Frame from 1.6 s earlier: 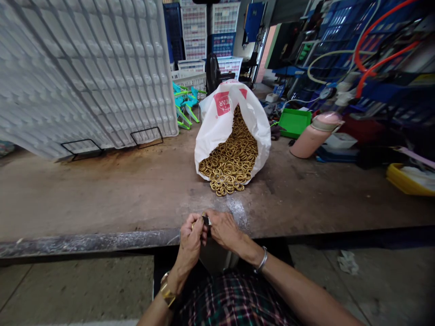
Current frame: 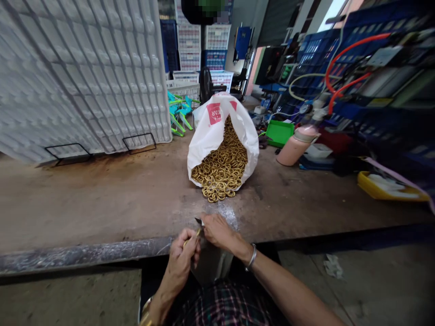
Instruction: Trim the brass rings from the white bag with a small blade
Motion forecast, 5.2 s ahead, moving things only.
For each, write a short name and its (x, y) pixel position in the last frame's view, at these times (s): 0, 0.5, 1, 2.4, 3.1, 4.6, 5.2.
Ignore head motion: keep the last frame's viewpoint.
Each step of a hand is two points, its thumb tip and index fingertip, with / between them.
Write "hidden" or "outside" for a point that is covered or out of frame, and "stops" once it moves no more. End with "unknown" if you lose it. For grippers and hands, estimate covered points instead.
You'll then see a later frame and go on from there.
small blade with white handle: (200, 222) (210, 192) (214, 197) (207, 212) (209, 212) (204, 196) (208, 197)
handful of brass rings: hidden (189, 251) (188, 240) hidden (191, 242) (189, 244) (186, 239)
brass ring: hidden hidden (211, 199) (197, 218) (197, 221) (194, 228) hidden
left hand: (197, 233)/(198, 244) (194, 230)/(196, 231) (194, 222)/(191, 226) (198, 219)/(199, 226) (195, 223)/(197, 229) (192, 224)/(194, 231) (192, 226)/(189, 224)
right hand: (207, 225)/(202, 223) (212, 195)/(211, 191) (212, 198)/(209, 197) (199, 216)/(198, 219) (200, 215)/(197, 220) (208, 199)/(206, 193) (207, 199)/(205, 194)

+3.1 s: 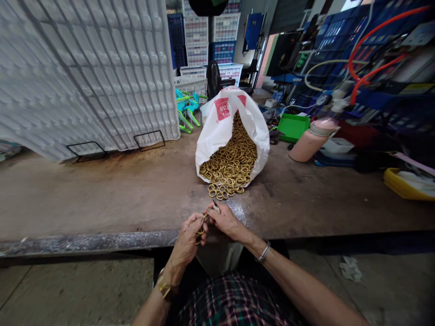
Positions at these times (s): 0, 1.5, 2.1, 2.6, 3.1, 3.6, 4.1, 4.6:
small blade with white handle: (217, 207) (212, 192) (216, 193) (211, 212) (213, 213) (213, 211) (215, 211) (207, 223)
handful of brass rings: (199, 235) (198, 238) (194, 233) (188, 224) (191, 225) hidden hidden hidden
brass ring: (212, 193) hidden (212, 190) (202, 215) (202, 216) stops
left hand: (203, 217)/(205, 223) (200, 218)/(202, 225) (200, 221)/(198, 219) (200, 213)/(201, 216) (201, 217)/(202, 219) (204, 216)/(204, 222) (203, 217)/(204, 223) (204, 217)/(204, 225)
right hand: (208, 210)/(205, 215) (216, 195)/(214, 189) (215, 195)/(213, 190) (205, 213)/(206, 216) (204, 214)/(203, 216) (204, 212)/(206, 219) (209, 212)/(205, 216) (212, 224)/(205, 220)

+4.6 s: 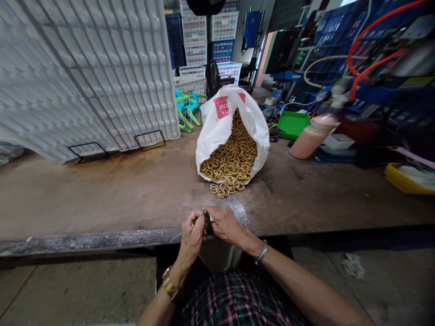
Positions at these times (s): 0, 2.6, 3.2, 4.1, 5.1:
small blade with white handle: (209, 220) (215, 195) (217, 200) (214, 203) (209, 215)
brass ring: (213, 188) (210, 196) (208, 200) (207, 203) (204, 212)
left hand: (205, 214)/(205, 222) (207, 230)/(208, 228) (205, 203)/(209, 202) (204, 206)/(206, 206) (204, 212)/(204, 216)
right hand: (213, 222)/(207, 218) (216, 197)/(209, 191) (217, 200)/(209, 196) (207, 201)/(206, 205) (212, 217)/(207, 216)

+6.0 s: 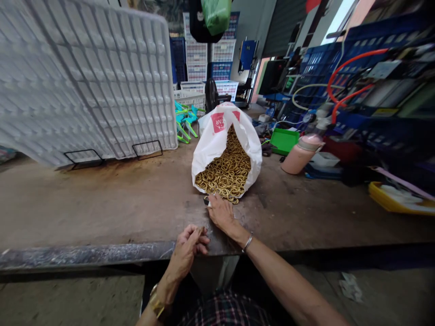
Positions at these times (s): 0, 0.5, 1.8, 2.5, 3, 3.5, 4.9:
small blade with white handle: (207, 203) (205, 201) (209, 213) (208, 214) (201, 225) (204, 219) (210, 218)
left hand: (201, 229)/(201, 235) (191, 223)/(191, 232) (199, 220)/(199, 224) (197, 221)/(196, 228) (196, 222)/(194, 227) (196, 226)/(194, 233) (198, 219)/(197, 221)
right hand: (211, 206)/(209, 201) (210, 202)/(208, 199) (201, 217)/(202, 222) (202, 217)/(201, 225) (205, 229)/(200, 225) (210, 225)/(206, 221) (201, 217)/(200, 219)

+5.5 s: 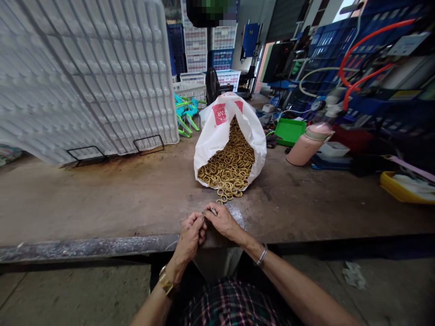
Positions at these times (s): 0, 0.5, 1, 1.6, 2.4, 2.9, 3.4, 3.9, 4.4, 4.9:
small blade with white handle: (213, 211) (213, 210) (205, 220) (216, 204) (218, 208) (212, 209) (211, 215) (219, 212) stops
brass ring: (219, 202) (219, 202) (219, 202) (216, 205) (211, 210) (212, 214) (213, 218) (212, 218) (207, 219) (205, 219)
left hand: (205, 214)/(204, 220) (202, 217)/(201, 222) (199, 216)/(199, 222) (197, 217)/(198, 222) (193, 213)/(192, 218) unknown
right hand: (205, 211)/(205, 216) (205, 209)/(204, 216) (210, 223)/(204, 219) (217, 207)/(217, 202) (217, 211)/(216, 207) (214, 215)/(215, 205) (208, 219)/(206, 212) (212, 213)/(213, 221) (209, 215)/(211, 222) (208, 214)/(206, 220)

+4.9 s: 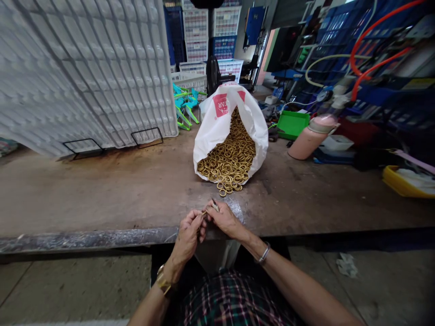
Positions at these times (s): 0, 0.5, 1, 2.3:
small blade with white handle: (215, 205) (208, 217) (207, 218) (217, 203)
left hand: (203, 214)/(204, 219) (202, 214)/(202, 218) (202, 213)/(202, 219) (196, 212)/(194, 214)
right hand: (207, 207)/(206, 214) (211, 220)/(205, 217) (211, 220)/(205, 217) (217, 204)/(214, 200)

